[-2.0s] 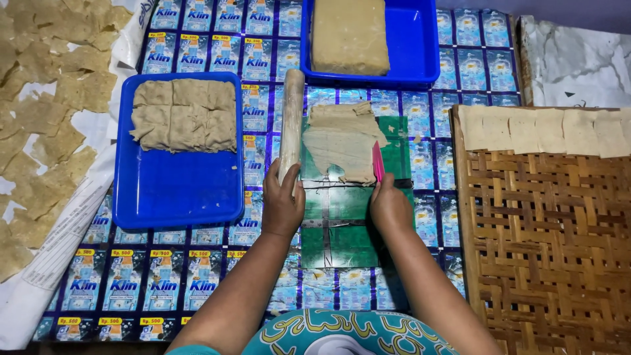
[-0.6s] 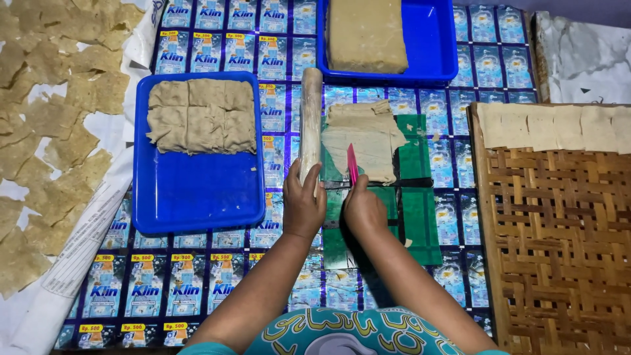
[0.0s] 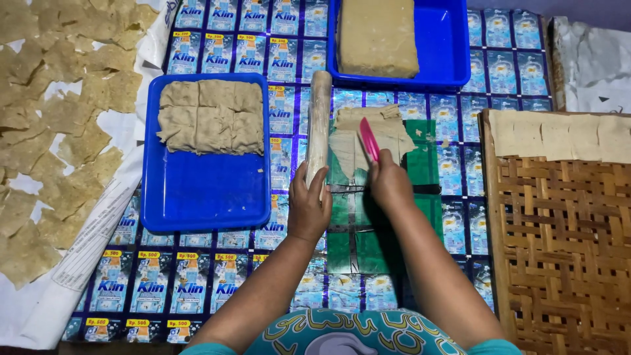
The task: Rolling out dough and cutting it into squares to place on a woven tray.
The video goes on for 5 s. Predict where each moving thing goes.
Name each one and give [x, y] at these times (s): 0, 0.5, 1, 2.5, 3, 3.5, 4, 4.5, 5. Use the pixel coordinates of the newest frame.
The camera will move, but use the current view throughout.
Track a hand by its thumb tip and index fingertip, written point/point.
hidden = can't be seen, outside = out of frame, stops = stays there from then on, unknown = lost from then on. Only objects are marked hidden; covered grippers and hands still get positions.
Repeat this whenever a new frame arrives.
pink plastic spatula: [370, 142] [438, 139] [429, 136] [400, 145] [416, 158] [402, 157] [370, 158] [427, 168] [414, 149]
right hand: [375, 165]/[379, 164] [458, 148]/[458, 148] [450, 137]/[450, 138] [421, 146]/[421, 147] [437, 159]/[438, 161] [424, 157]/[426, 159] [387, 163]/[387, 159] [432, 183]/[436, 190] [415, 162]/[418, 167]

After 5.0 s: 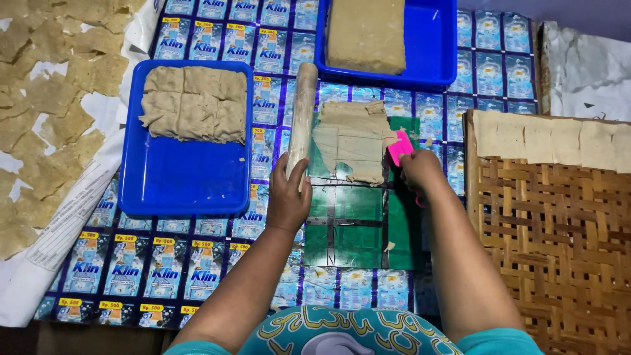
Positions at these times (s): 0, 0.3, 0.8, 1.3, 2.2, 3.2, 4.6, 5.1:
wooden rolling pin: [302, 123] [301, 124] [302, 126] [300, 129] [290, 129] stops
pink plastic spatula: [401, 150] [413, 129] [383, 189] [376, 187] [408, 186] [390, 168] [410, 172] [410, 172]
cut dough square: [360, 149] [360, 149] [360, 149] [360, 149] [360, 149] [337, 142] outside outside
left hand: [307, 179]/[308, 161] [306, 179]/[308, 160] [306, 182]/[308, 163] [310, 182]/[307, 163] [372, 196]/[359, 153] [327, 131]/[323, 132] [495, 272]/[507, 230] [503, 265]/[509, 229]
right hand: [401, 163]/[404, 167] [418, 150]/[417, 148] [380, 203]/[382, 208] [392, 210]/[388, 190] [432, 201]/[416, 198] [383, 186]/[378, 175] outside outside

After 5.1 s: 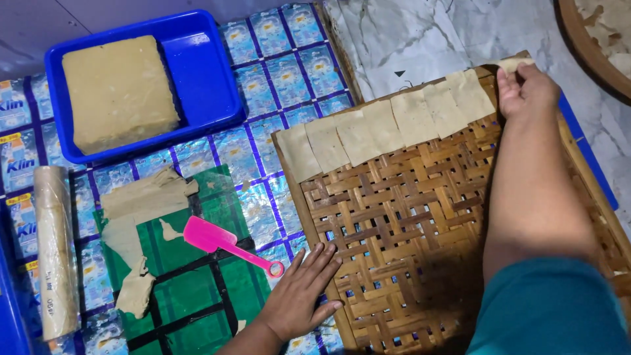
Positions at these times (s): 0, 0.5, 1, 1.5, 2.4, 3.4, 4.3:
pink plastic spatula: [217, 240] [217, 240] [217, 240] [217, 240] [168, 284] [145, 278] [196, 175]
thin dough sheet: [138, 203] [138, 203] [138, 203] [138, 203] [138, 203] [138, 203] [124, 214]
cut dough square: [511, 66] [501, 85] [502, 89] [489, 117] hidden hidden hidden
left hand: [341, 302]/[339, 256] [343, 302]/[341, 256] [341, 302]/[340, 258] [322, 295]/[328, 264] [153, 322]/[114, 302] [129, 329]/[85, 309] [120, 215]/[122, 192]
right hand: [526, 67]/[526, 67] [525, 98]/[528, 93] [524, 108]/[523, 100] [329, 212]/[328, 217] [198, 282]/[193, 285] [184, 293]/[172, 279] [214, 175]/[216, 170]

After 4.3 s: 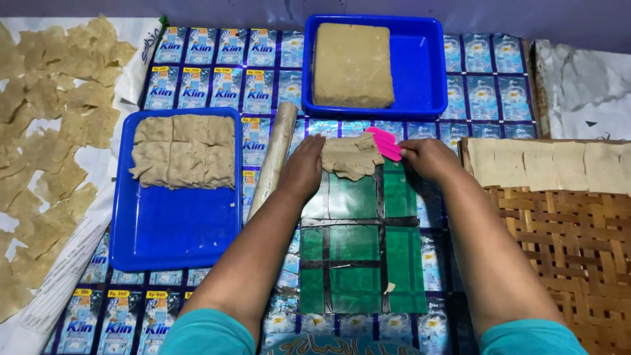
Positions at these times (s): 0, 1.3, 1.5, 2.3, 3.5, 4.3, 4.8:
wooden rolling pin: [273, 163] [287, 162] [338, 181] [350, 179] [346, 186] [346, 203] [344, 179]
pink plastic spatula: [385, 145] [343, 246] stops
thin dough sheet: [350, 156] [338, 188] stops
left hand: [318, 158]/[324, 139] [276, 213]/[261, 183] [312, 203]/[318, 175] [323, 165]/[314, 170] [313, 176]/[308, 156] [315, 199]/[307, 176] [307, 144]/[298, 120]
right hand: [405, 150]/[400, 146] [382, 220]/[378, 211] [381, 166]/[388, 148] [380, 162]/[388, 171] [378, 171]/[390, 149] [374, 194]/[391, 170] [376, 146]/[384, 118]

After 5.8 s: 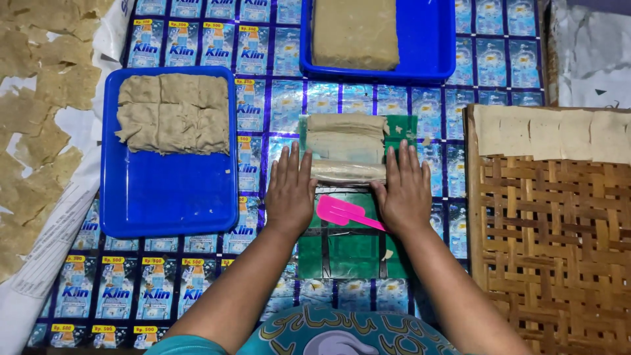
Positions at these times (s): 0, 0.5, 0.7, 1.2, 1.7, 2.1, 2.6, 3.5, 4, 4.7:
wooden rolling pin: [347, 173] [352, 144] [351, 134] [350, 156] [315, 139] [299, 140] stops
pink plastic spatula: [345, 212] [345, 212] [345, 212] [345, 212] [339, 207] [372, 202] [385, 200] [383, 148] [341, 192] [336, 180]
left hand: [315, 179]/[309, 151] [324, 124]/[312, 101] [318, 104]/[302, 78] [331, 160]/[320, 131] [300, 190]/[277, 172] [298, 190]/[279, 170] [300, 192]/[286, 173] stops
right hand: [372, 182]/[390, 149] [380, 119]/[392, 90] [378, 96]/[390, 69] [376, 155]/[384, 124] [359, 234]/[354, 219] [373, 227]/[378, 224] [383, 221]/[389, 222] [382, 168]/[388, 169] [343, 215]/[350, 211] [339, 206]/[344, 202]

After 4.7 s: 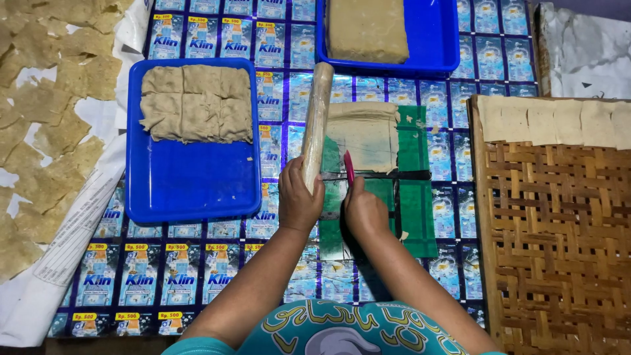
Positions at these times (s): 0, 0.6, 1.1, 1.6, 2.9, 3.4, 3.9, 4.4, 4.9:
pink plastic spatula: [349, 169] [348, 141] [410, 127] [421, 125] [381, 125] [357, 125] [403, 154] [401, 155] [377, 156]
right hand: [352, 194]/[356, 190] [349, 162]/[355, 160] [429, 142]/[428, 136] [439, 131]/[441, 128] [396, 124]/[400, 124] [374, 122]/[377, 123] [420, 154]/[426, 155] [416, 150]/[423, 155] [392, 150]/[399, 154]

